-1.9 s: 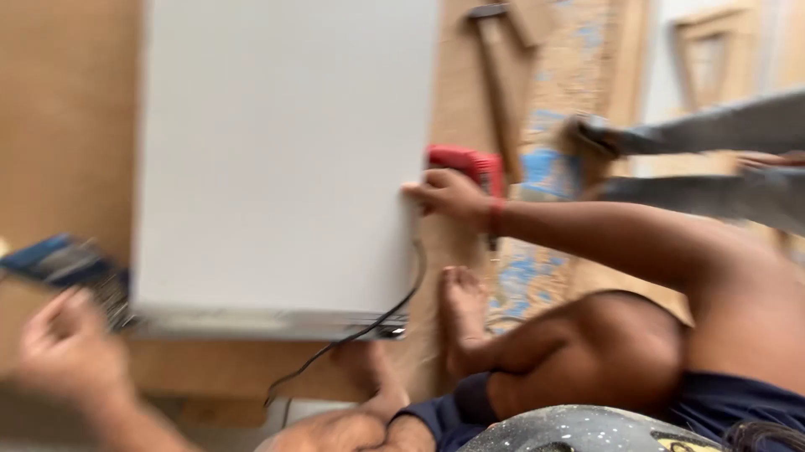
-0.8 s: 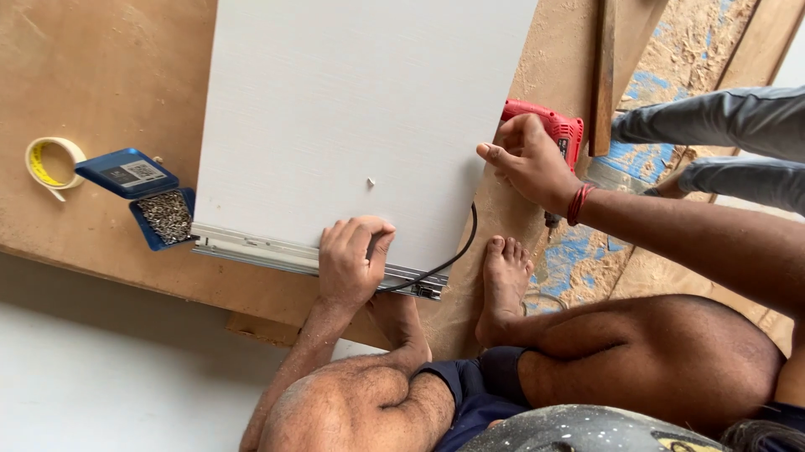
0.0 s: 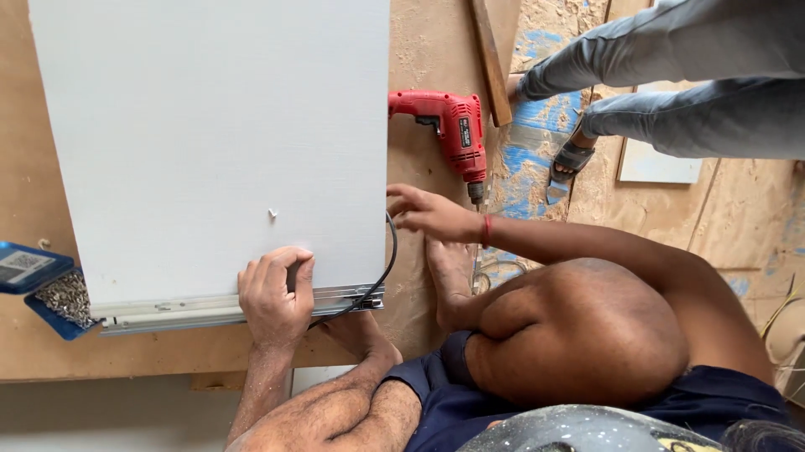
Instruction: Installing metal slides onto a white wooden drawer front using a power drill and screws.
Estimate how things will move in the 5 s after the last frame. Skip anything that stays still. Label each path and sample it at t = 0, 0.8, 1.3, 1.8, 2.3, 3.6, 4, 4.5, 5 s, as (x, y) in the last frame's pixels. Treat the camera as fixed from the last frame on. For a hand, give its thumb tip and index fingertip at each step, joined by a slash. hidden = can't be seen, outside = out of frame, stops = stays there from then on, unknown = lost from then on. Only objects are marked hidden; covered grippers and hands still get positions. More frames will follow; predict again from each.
red corded power drill: (459, 126) (470, 113) (449, 137) (456, 141) (454, 129) (527, 168) (472, 219) (466, 223) (464, 224)
left hand: (311, 259)/(305, 258) (308, 250)/(302, 247) (306, 248)/(302, 249) (312, 251)/(311, 244) (327, 253)/(321, 248) (319, 261)/(317, 252) (313, 263)/(314, 257) stops
right hand: (401, 217)/(382, 197) (439, 240)/(447, 249) (467, 236)/(469, 198) (423, 165)/(430, 165) (424, 154)/(422, 158) (584, 220)/(526, 170) (539, 256)/(497, 237) (544, 243)/(490, 233) (531, 252)/(487, 233)

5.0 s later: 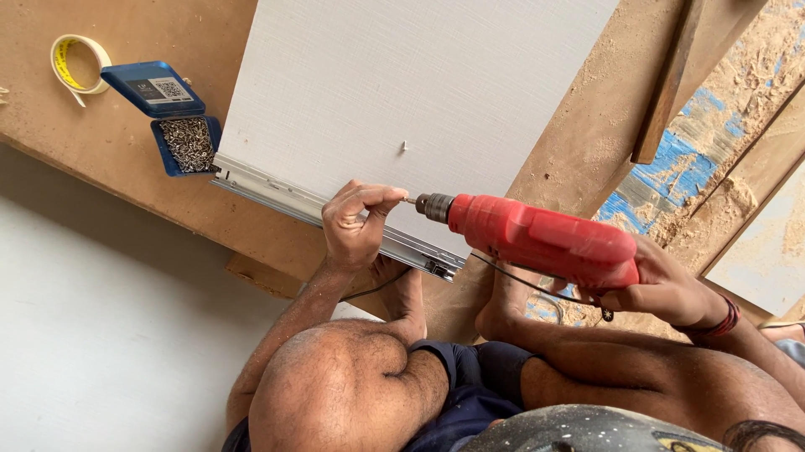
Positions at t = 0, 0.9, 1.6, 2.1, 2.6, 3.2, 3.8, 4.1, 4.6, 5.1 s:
red corded power drill: (546, 241) (564, 231) (560, 217) (554, 218) (556, 217) (555, 222) (570, 223) (587, 216) (591, 208) (599, 203)
small silver screw: (404, 146) (404, 146) (401, 158) (418, 170) (417, 171) (420, 170) (422, 166) (435, 164) (437, 156) (440, 147)
small silver screw: (406, 200) (441, 197) stops
left hand: (397, 198)/(400, 196) (405, 201)/(399, 178) (410, 166)/(407, 155) (416, 171)/(412, 166) (414, 167)/(413, 162) (416, 167)/(415, 164) (393, 159)/(405, 135) (392, 165)/(400, 139) (284, 180)/(272, 166) (246, 174)/(233, 157)
right hand: (615, 300)/(570, 261) (591, 283)/(573, 245) (590, 272)/(573, 228) (586, 272)/(567, 231) (589, 275)/(567, 236) (593, 273)/(572, 230) (595, 277)/(578, 237) (610, 274)/(590, 231) (614, 264)/(599, 230) (621, 259)/(598, 215)

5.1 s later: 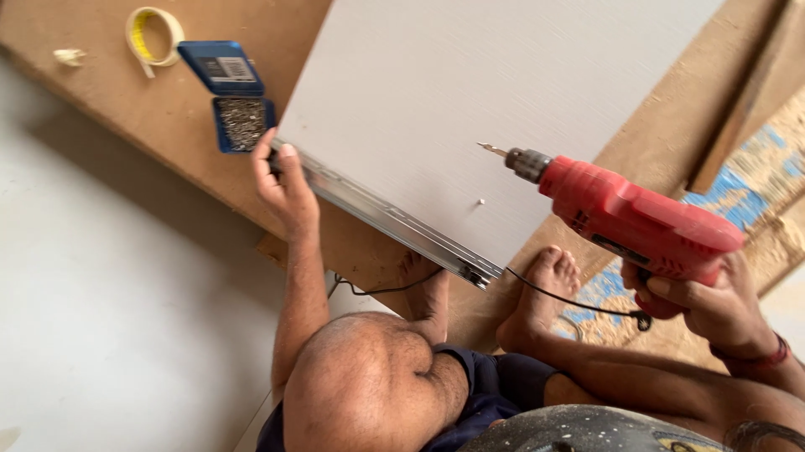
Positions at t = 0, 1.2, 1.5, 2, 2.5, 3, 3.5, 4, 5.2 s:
red corded power drill: (639, 222) (635, 236) (637, 252) (636, 265) (655, 295) (616, 353) (597, 355) (594, 354) (578, 372)
small silver screw: (484, 146) (526, 159) (514, 181) (506, 198) (508, 220) (492, 260) stops
left hand: (285, 151)/(274, 133) (256, 119)/(252, 104) (250, 123)/(244, 107) (254, 126)/(243, 108) (268, 129)/(257, 116) (272, 130)/(273, 118) (275, 130)/(278, 121) (279, 132)/(284, 120) (279, 136)/(284, 126)
right hand: (660, 281)/(640, 234) (676, 299)/(655, 237) (679, 311)/(660, 248) (684, 321)/(655, 255) (730, 363)/(671, 270) (659, 422)/(649, 318) (651, 429)/(631, 325) (643, 430)/(628, 322) outside/(610, 328)

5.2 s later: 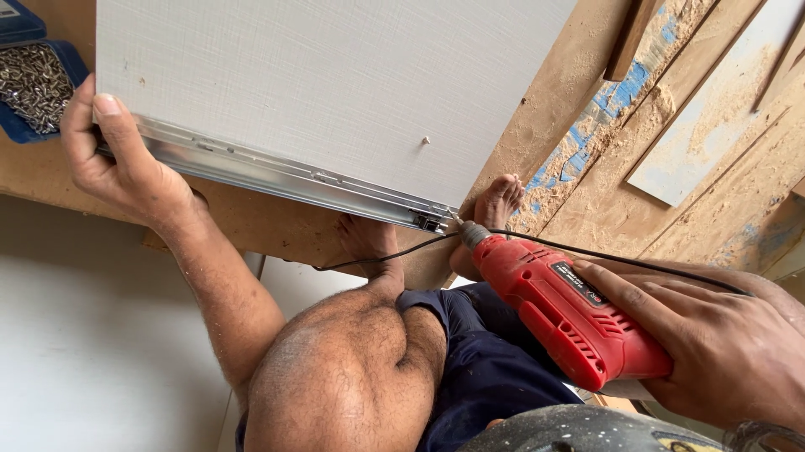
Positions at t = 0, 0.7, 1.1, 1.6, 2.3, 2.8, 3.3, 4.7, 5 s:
red corded power drill: (563, 308) (562, 313) (562, 313) (566, 313) (564, 314) (563, 314) (562, 315) (558, 315) (543, 303)
left hand: (107, 107)/(111, 87) (103, 110)/(109, 93) (104, 114)/(112, 96) (100, 120)/(110, 102) (93, 120)/(104, 100) (96, 122)/(105, 99) (96, 121)/(110, 103) (108, 117)/(111, 99) (102, 119)/(103, 106)
right hand: (605, 388)/(590, 257) (601, 401)/(590, 266) (602, 385)/(585, 260) (607, 380)/(585, 259) (609, 396)/(590, 266) (607, 402)/(585, 267) (606, 404)/(584, 267) (623, 329)/(563, 278) (628, 347)/(563, 263)

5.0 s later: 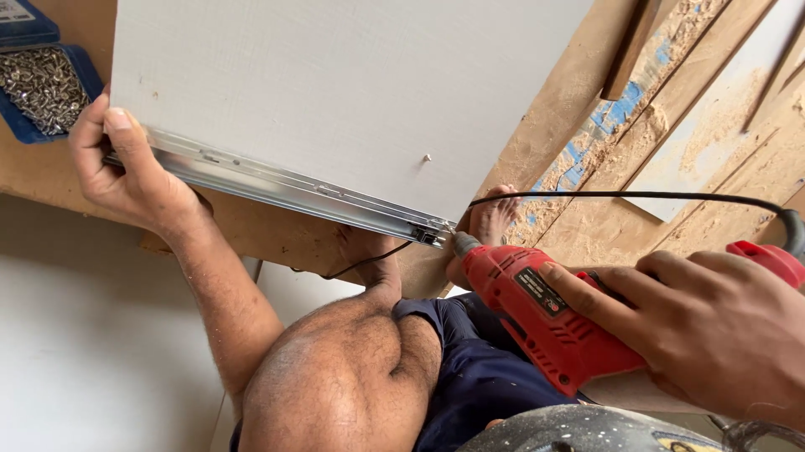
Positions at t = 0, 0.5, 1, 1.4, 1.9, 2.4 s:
red corded power drill: (541, 308) (575, 196) (601, 112) (549, 80) (541, 94) (541, 94)
left hand: (115, 121)/(115, 108) (76, 101)/(82, 94) (86, 80)/(71, 62) (48, 67)/outside (47, 76)/outside (49, 97)/outside

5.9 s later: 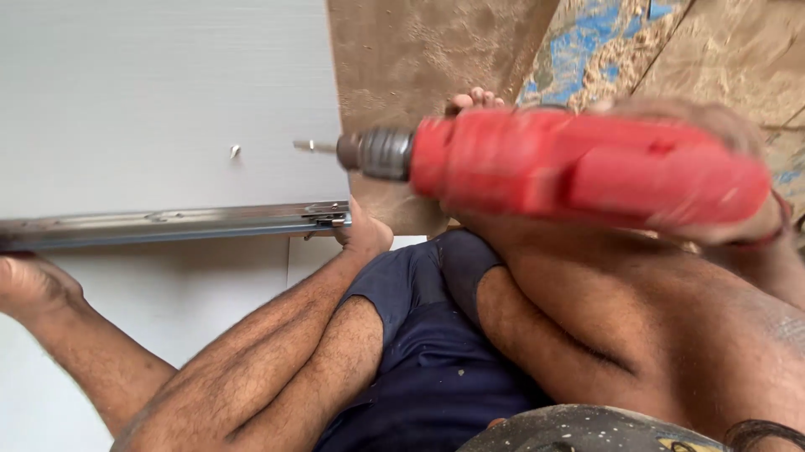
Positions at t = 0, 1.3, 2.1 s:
red corded power drill: (579, 169) (473, 296) (492, 294)
right hand: (598, 181)/(607, 106) (562, 347)/(527, 238) (589, 327)/(547, 235)

